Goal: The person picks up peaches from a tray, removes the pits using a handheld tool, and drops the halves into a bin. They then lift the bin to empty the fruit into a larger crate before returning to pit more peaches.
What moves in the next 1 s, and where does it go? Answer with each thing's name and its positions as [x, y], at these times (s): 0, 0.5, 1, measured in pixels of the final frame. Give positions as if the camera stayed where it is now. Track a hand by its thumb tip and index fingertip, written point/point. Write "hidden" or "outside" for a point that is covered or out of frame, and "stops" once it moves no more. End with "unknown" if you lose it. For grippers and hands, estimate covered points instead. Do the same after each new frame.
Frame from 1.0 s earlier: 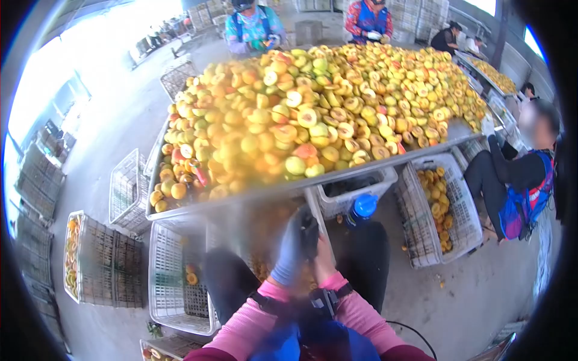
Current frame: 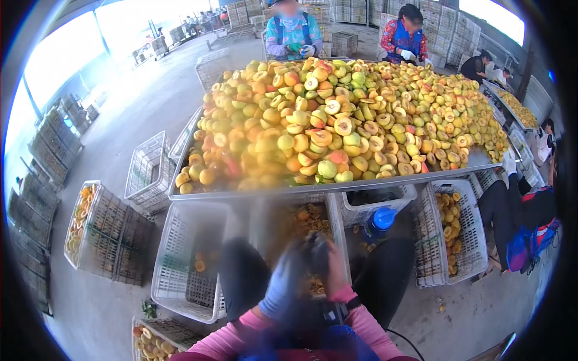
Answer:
small metal pitting tool: [312, 236] [328, 248] [321, 246]
left hand: [297, 266]/[297, 249] [313, 275]/[315, 256] [275, 305]/[283, 291]
right hand: [323, 247]/[317, 239] [322, 249]/[319, 247] [318, 250]/[315, 252]

